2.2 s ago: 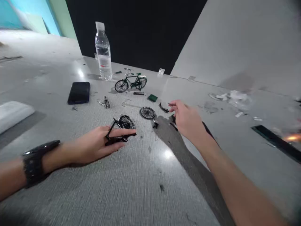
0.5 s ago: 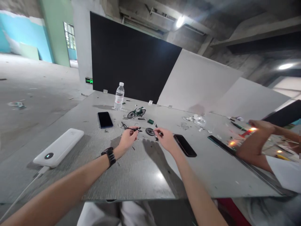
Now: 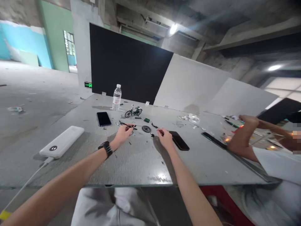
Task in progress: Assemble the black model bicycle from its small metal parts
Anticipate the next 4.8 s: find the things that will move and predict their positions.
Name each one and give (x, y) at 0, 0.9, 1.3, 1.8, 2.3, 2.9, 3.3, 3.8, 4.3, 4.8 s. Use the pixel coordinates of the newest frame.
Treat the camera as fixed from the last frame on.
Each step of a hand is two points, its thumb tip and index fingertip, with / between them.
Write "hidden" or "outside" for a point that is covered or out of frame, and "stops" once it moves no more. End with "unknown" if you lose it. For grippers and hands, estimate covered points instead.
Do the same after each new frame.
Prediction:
black model bicycle frame with rear wheel: (128, 126) (132, 129) (131, 129) (132, 130) (132, 128) (128, 122) (125, 123) (122, 125) (127, 126) (127, 125)
small black model bicycle basket: (161, 130) (161, 130) (163, 131) (162, 130) (161, 130) (160, 129) (159, 128) (156, 127) stops
left hand: (133, 128)/(135, 127) (135, 132)/(137, 131) (134, 132)/(136, 131) (135, 132)/(136, 131) (134, 131)/(136, 130) (129, 120)/(130, 121) unknown
right hand: (159, 131)/(157, 131) (166, 131)/(163, 129) (166, 135)/(165, 131) (161, 132)/(160, 130) (158, 129)/(157, 127) (157, 128)/(155, 125) (158, 131)/(158, 128) (165, 127)/(163, 127) (159, 130)/(161, 126) (156, 130)/(156, 127)

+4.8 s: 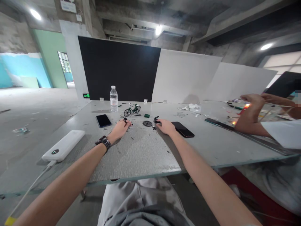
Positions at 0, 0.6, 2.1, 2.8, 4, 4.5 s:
black model bicycle frame with rear wheel: (127, 122) (127, 120) (115, 111) (119, 114) (123, 119) (133, 121)
left hand: (130, 122)/(131, 127) (128, 122)/(130, 127) (111, 109)/(114, 113) (116, 110)/(118, 115) (123, 112)/(124, 117) (131, 114)/(134, 121)
right hand: (157, 124)/(156, 121) (152, 125)/(152, 125) (146, 125)/(147, 123) (147, 126)/(147, 124) (145, 119)/(144, 121) (137, 122)/(133, 118)

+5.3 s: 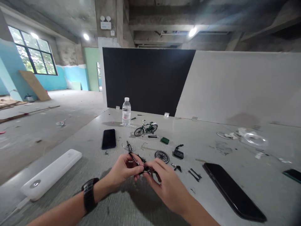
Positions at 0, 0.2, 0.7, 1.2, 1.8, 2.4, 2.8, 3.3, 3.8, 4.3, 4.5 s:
small black-handled screwdriver: hidden hidden (154, 175) (156, 170) (152, 164) (151, 170) stops
left hand: (146, 168)/(141, 167) (146, 169)/(142, 168) (148, 169)/(144, 168) (147, 169)/(144, 167) (147, 174)/(143, 171) (142, 170)/(141, 167) (143, 171)/(141, 169) (142, 169)/(141, 166) (141, 170)/(142, 168) stops
right hand: (146, 172)/(142, 169) (146, 172)/(142, 170) (148, 172)/(144, 173) (152, 167)/(145, 167) (153, 165)/(146, 163) (148, 168)/(144, 169) stops

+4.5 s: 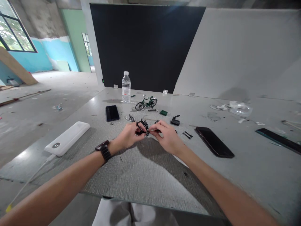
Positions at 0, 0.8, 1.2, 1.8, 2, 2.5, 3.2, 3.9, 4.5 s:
small black-handled screwdriver: (155, 131) (156, 131) (154, 131) (152, 131) (152, 131) (152, 133) (152, 133) (150, 131) (147, 135)
left hand: (145, 134)/(146, 133) (146, 134)/(147, 133) (145, 132)/(145, 133) (145, 132)/(145, 132) (145, 132)/(145, 132) (145, 133)/(146, 134) (146, 130)/(147, 128) (141, 127)/(143, 127) (141, 126)/(142, 127)
right hand: (152, 130)/(149, 132) (153, 130)/(152, 130) (153, 131)/(154, 134) (154, 130)/(155, 134) (153, 131)/(154, 133) (152, 130)/(157, 136) (153, 131)/(156, 137) (153, 131)/(151, 134) (149, 135)/(148, 138)

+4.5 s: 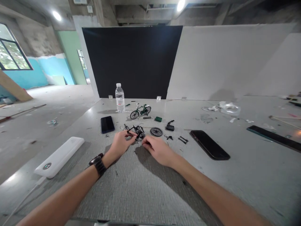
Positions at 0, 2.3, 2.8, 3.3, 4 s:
small black-handled screwdriver: (142, 144) hidden (149, 151) (149, 151) (148, 146)

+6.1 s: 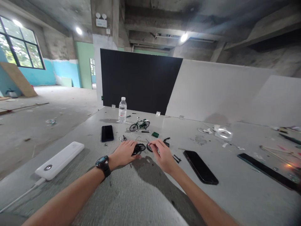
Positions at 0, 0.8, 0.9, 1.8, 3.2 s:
small black-handled screwdriver: (151, 144) (150, 147) (150, 144) (153, 147) (151, 152)
right hand: (152, 144)/(148, 147) (151, 145)/(149, 147) (151, 145)/(149, 148) (155, 146)/(152, 149) (153, 153)/(151, 156)

